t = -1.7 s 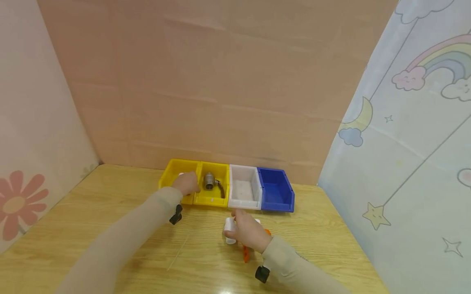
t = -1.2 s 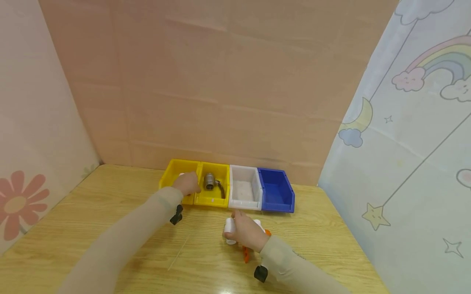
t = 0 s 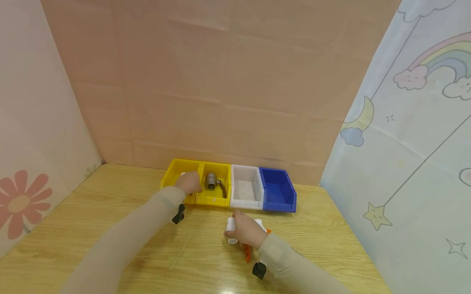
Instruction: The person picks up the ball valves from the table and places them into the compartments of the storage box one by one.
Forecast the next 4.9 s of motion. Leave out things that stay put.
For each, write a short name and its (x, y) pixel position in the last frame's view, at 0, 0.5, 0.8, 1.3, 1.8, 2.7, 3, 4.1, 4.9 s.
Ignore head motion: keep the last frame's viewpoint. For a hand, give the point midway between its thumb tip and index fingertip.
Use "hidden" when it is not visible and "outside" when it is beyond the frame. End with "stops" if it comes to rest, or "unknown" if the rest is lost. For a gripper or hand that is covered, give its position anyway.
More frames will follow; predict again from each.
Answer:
white ball valve with orange handle: (233, 231) (233, 231) (233, 231) (233, 231) (234, 228) (245, 188) (250, 171) (242, 166) (242, 175)
right hand: (231, 230) (231, 231) (231, 230) (231, 230) (231, 229) (244, 191) (250, 175) (242, 170) (243, 180)

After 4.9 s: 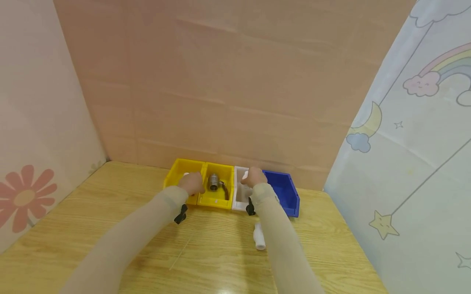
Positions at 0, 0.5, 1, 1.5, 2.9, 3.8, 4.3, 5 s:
white ball valve with orange handle: (247, 179) (244, 184) (245, 186) (244, 189) stops
right hand: (247, 183) (248, 178) (246, 188) (246, 190) (246, 192) (244, 179) (244, 199) (260, 227)

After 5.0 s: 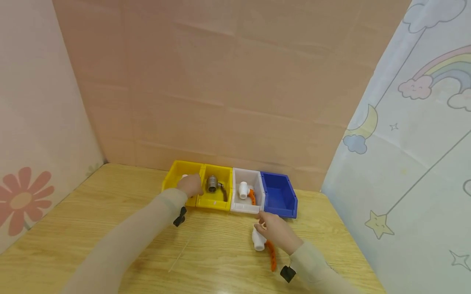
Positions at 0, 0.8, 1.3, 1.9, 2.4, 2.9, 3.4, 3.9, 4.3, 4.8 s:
white ball valve with orange handle: (261, 238) (261, 238) (261, 239) (261, 240) (261, 239) (261, 238) (262, 237) (269, 216) (275, 194) (278, 176)
right hand: (259, 226) (261, 235) (261, 238) (261, 238) (260, 237) (260, 238) (262, 237) (268, 218) (275, 197) (279, 179)

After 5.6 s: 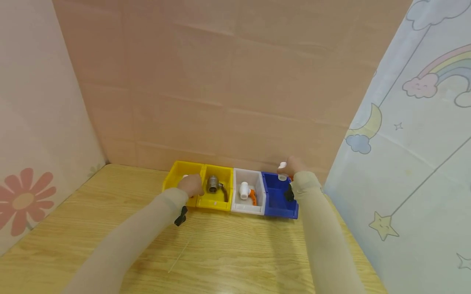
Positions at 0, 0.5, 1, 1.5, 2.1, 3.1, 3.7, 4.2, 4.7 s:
white ball valve with orange handle: (284, 171) (282, 179) (275, 186) (273, 191) (269, 193) stops
right hand: (285, 174) (283, 180) (276, 186) (277, 192) (273, 195) (273, 195) (275, 189) (280, 178) (278, 178)

